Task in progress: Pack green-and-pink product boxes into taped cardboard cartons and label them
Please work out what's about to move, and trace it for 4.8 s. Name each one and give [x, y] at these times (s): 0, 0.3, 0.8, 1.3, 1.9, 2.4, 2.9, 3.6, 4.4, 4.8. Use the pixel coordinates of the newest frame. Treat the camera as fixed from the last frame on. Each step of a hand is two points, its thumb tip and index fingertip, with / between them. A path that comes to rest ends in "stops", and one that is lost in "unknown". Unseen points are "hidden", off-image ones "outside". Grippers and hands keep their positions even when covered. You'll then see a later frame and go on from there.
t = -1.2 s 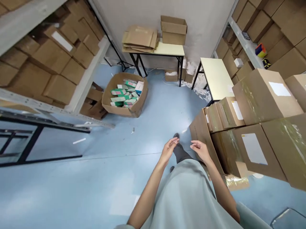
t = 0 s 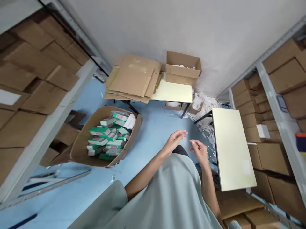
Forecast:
green-and-pink product box: hidden hidden [111, 150] [111, 150] [107, 154] [106, 151] [104, 147] [131, 125] [219, 134] [236, 129]
left hand: [186, 135]/[187, 133] [162, 108]/[163, 109] [116, 121]/[121, 122] [79, 147]/[84, 147] [104, 154]/[98, 161] unknown
right hand: [191, 141]/[187, 143] [167, 108]/[166, 119] [119, 109]/[129, 117] [55, 140]/[77, 141] [104, 150]/[110, 148] [111, 150]/[117, 150] [103, 151]/[102, 142] [125, 130]/[134, 117] [217, 138]/[221, 134] [234, 130]/[236, 133]

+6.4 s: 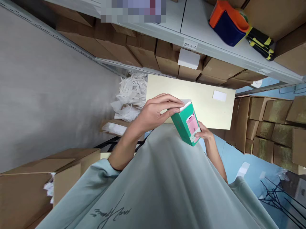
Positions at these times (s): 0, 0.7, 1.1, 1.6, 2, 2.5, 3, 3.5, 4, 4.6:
green-and-pink product box: [186, 123] [178, 114] [175, 113] [179, 97] [177, 94] [176, 98] [179, 98] [179, 97] [177, 97] [173, 96]
left hand: [180, 110]/[185, 109] [176, 96]/[177, 93] [177, 94]/[175, 92] [172, 112]/[172, 106] [176, 112]/[168, 101] [169, 113]/[165, 107] [173, 114]/[167, 108] [174, 113]/[166, 107] [170, 113]/[168, 106] [174, 114]/[164, 103]
right hand: [195, 136]/[184, 120] [187, 119]/[177, 115] [180, 98]/[178, 90] [187, 85]/[186, 81] [181, 84]/[187, 80] [185, 87]/[186, 84] [183, 84]/[186, 78] [184, 86]/[190, 76] [181, 88]/[185, 80] [177, 87]/[182, 81]

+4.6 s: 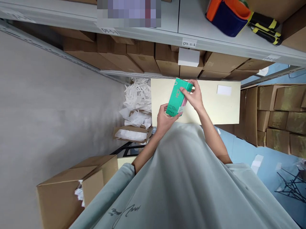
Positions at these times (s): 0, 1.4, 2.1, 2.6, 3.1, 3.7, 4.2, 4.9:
green-and-pink product box: [178, 97] [182, 104] [178, 110] [167, 100] [159, 93] stops
left hand: [181, 114]/[170, 105] [171, 109]/[173, 110] [183, 99]/[183, 97] [157, 103]/[155, 106] [158, 105]/[156, 106] [150, 156]/[150, 157] [147, 218]/[149, 216] outside
right hand: [181, 87]/[185, 80] [180, 106]/[186, 95] [177, 115]/[170, 122] [173, 89]/[177, 94] [157, 85]/[159, 82] [158, 134]/[155, 125] [141, 202]/[141, 191] outside

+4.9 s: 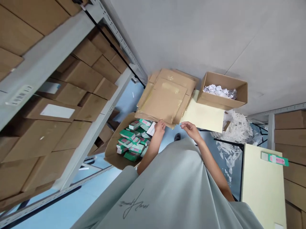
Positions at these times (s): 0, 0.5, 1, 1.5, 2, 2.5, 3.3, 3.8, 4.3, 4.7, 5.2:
small brown cardboard carton: [165, 101] [163, 101] [165, 85] [236, 116] [283, 188] [275, 202] [271, 199] [276, 205] [268, 209] [278, 193] [282, 199]
left hand: [163, 119]/[161, 119] [160, 118]/[159, 118] [165, 106]/[161, 106] [226, 122]/[220, 120] [289, 175]/[288, 168] [295, 193]/[297, 187] [294, 185]/[290, 180] [302, 204]/[300, 196] [294, 202]/[290, 198] [297, 192]/[297, 189] [297, 201]/[291, 200]
right hand: [181, 126]/[181, 124] [175, 122]/[176, 122] [197, 120]/[196, 119] [271, 168]/[273, 166] outside outside outside outside outside outside/[303, 228] outside/[299, 216]

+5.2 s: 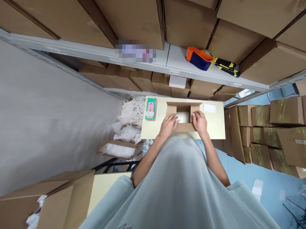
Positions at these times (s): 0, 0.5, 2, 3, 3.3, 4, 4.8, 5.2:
small brown cardboard carton: [184, 117] [177, 116] [173, 119] [176, 117] stops
left hand: [179, 121]/[180, 118] [169, 115]/[172, 113] [168, 114]/[167, 106] [170, 112]/[169, 104] [170, 110]/[169, 103] [172, 109]/[172, 105] [170, 114]/[170, 108] [171, 117]/[176, 109]
right hand: [194, 113]/[191, 113] [192, 128]/[194, 123] [192, 116]/[197, 112] [193, 113]/[198, 109] [194, 112]/[198, 107] [193, 111]/[195, 111] [193, 115]/[193, 112] [190, 115]/[189, 108]

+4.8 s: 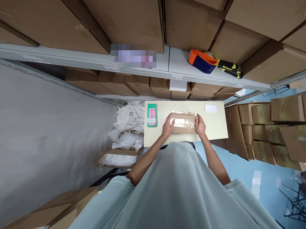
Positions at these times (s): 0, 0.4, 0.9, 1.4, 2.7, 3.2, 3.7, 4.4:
small brown cardboard carton: [184, 123] [183, 123] [176, 124] stops
orange-and-blue tape dispenser: [202, 62] [202, 62] [199, 60] [199, 75] [188, 134] [186, 138] [189, 126] [185, 123]
left hand: [174, 119]/[174, 112] [175, 121]/[180, 113] [197, 74]/[199, 60] [190, 99]/[190, 91] [179, 133]/[179, 130] [176, 132]/[177, 135] [166, 122]/[166, 124] [169, 121]/[169, 122]
right hand: [197, 117]/[197, 114] [194, 118]/[192, 111] [200, 69]/[205, 62] [199, 86]/[201, 81] [187, 142]/[186, 136] [190, 147]/[191, 143] [190, 132]/[196, 132] [184, 129]/[193, 129]

